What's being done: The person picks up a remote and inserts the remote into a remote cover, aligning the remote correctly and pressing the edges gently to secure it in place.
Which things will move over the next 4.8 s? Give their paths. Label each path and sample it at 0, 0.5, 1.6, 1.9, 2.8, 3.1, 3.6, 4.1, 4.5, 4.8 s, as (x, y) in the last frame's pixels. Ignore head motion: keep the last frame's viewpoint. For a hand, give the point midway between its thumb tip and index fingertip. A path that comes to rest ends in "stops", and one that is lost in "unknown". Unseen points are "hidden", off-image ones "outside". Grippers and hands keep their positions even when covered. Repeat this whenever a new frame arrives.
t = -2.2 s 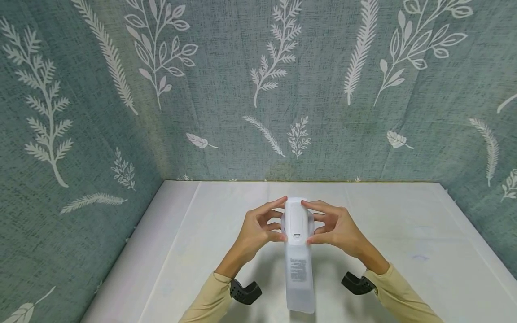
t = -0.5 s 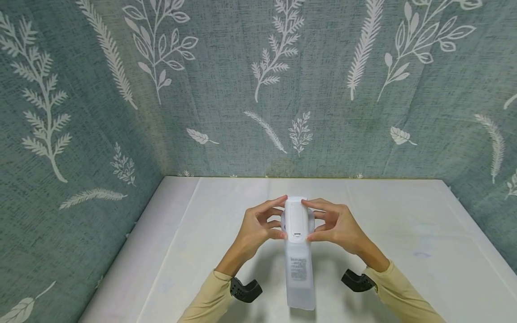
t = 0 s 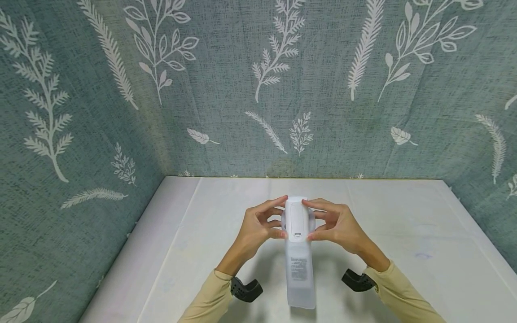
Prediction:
left hand: (282, 214) (282, 214) (283, 212) (285, 219) (284, 225) (287, 223) (288, 217) (287, 210) stops

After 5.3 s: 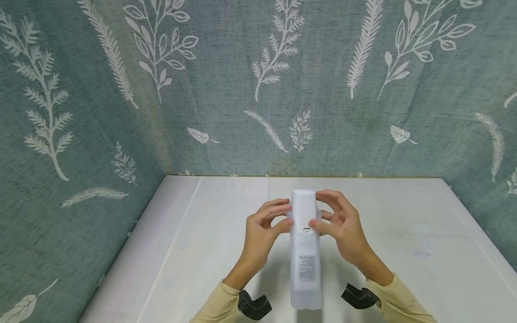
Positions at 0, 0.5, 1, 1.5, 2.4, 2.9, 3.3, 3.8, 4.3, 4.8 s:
white remote control: (305, 248) (308, 254) (307, 252) (304, 252) (304, 255) (310, 252) (310, 256) (307, 258) (304, 252) (305, 252)
right hand: (307, 208) (306, 214) (305, 213) (311, 214) (309, 225) (311, 213) (308, 215) (306, 217) (309, 214) (310, 213)

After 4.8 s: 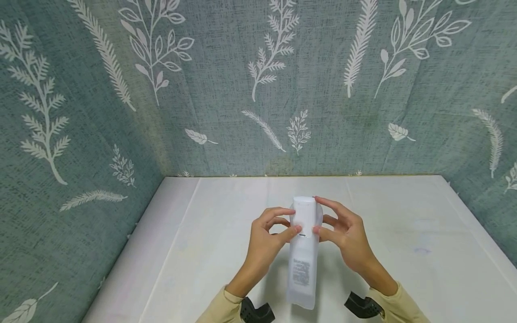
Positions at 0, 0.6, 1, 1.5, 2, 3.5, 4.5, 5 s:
right hand: (308, 213) (308, 213) (306, 213) (306, 213) (302, 213) (296, 220) (312, 222) (310, 219)

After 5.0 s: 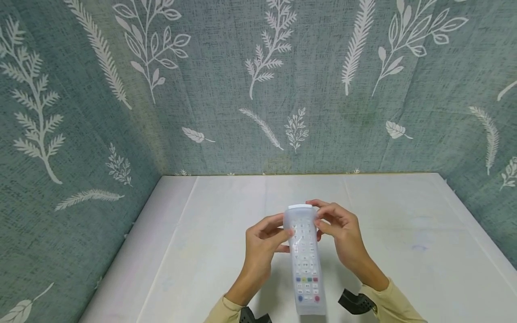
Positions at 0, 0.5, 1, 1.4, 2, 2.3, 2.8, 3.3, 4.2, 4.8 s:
white remote control: (305, 257) (306, 261) (304, 264) (300, 268) (299, 265) (299, 268) (297, 266) (298, 266) (299, 268) (299, 270)
translucent silicone remote cover: (305, 260) (307, 264) (305, 267) (300, 271) stops
left hand: (284, 221) (283, 227) (281, 231) (279, 230) (277, 221) stops
right hand: (308, 217) (299, 219) (297, 228) (293, 231) (305, 225) (303, 223) (295, 223) (293, 231) (303, 222) (299, 221)

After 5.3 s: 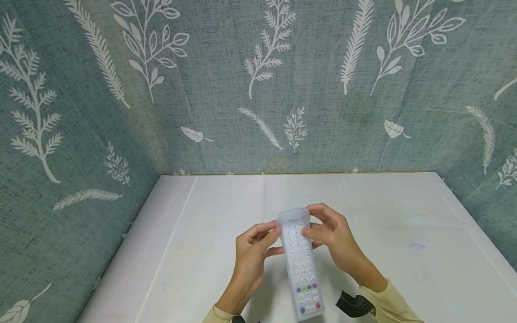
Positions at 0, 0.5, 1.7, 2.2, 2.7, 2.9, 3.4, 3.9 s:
left hand: (273, 226) (273, 224) (282, 225) (280, 225) (281, 226) (285, 225) (283, 220) (285, 224)
right hand: (295, 222) (294, 223) (306, 221) (297, 220) (299, 227) (300, 228) (308, 218) (309, 220)

